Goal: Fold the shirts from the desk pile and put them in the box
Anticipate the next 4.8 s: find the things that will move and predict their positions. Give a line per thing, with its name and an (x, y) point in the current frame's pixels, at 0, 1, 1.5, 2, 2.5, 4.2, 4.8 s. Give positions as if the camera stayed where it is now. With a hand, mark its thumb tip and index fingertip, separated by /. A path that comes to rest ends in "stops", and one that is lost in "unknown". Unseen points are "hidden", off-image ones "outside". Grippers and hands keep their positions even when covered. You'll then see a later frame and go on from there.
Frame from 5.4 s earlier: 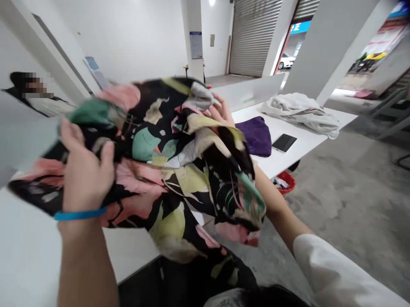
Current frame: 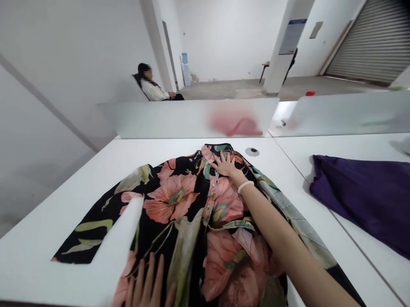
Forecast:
black floral shirt: (202, 226) (211, 229) (212, 230) (212, 232) (211, 226) (199, 228) (197, 211)
left hand: (164, 287)/(165, 258) (17, 261)/(11, 272) (23, 228)/(10, 239) (143, 163)/(146, 147) (157, 202)/(154, 188) (163, 200)/(170, 191) (158, 188)/(164, 181)
right hand: (211, 163)/(214, 154) (205, 160)/(211, 152) (207, 159)/(212, 151) (207, 159)/(212, 151) (212, 154)/(213, 150) (241, 196)/(227, 192) outside

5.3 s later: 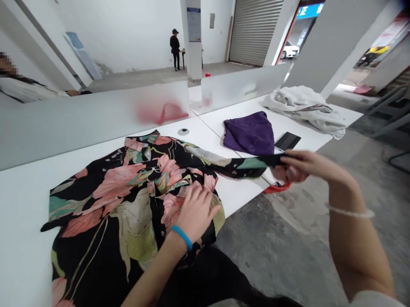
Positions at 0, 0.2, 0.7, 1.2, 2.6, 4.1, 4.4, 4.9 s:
black floral shirt: (138, 205) (140, 203) (143, 205) (152, 202) (156, 204) (155, 207) stops
left hand: (219, 206)/(214, 195) (212, 205)/(213, 193) (196, 205)/(200, 199) (164, 208)/(165, 196) (172, 274)/(163, 272) (168, 288)/(174, 276) (172, 280)/(169, 260) (182, 274)/(185, 263)

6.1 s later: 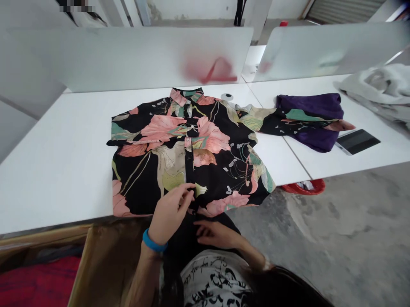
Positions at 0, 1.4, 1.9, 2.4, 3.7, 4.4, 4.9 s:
black floral shirt: (187, 153) (183, 145) (186, 148) (189, 154) stops
left hand: (192, 193)/(196, 188) (193, 184)/(195, 167) (197, 188)/(200, 170) (201, 192)/(203, 174) (165, 117)/(164, 120) (169, 131)/(163, 121) (170, 123)/(161, 114)

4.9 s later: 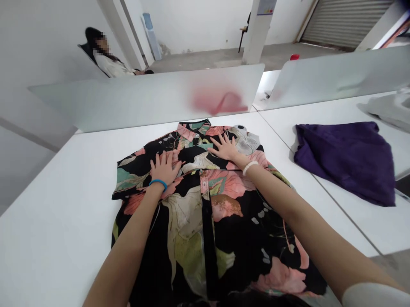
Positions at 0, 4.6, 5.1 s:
black floral shirt: (204, 200) (189, 183) (192, 188)
left hand: (180, 163)/(171, 152) (127, 208)/(117, 202) (105, 235)/(97, 243)
right hand: (208, 149)/(211, 138) (269, 164)/(269, 158) (289, 185)/(293, 184)

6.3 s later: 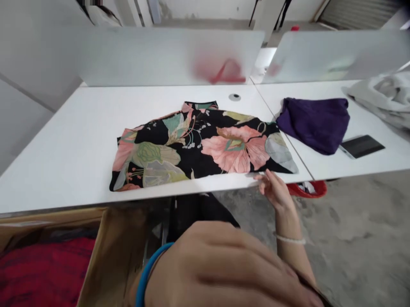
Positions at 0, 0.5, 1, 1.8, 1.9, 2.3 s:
black floral shirt: (195, 147) (190, 149) (187, 151) (171, 150) (170, 150) (167, 150)

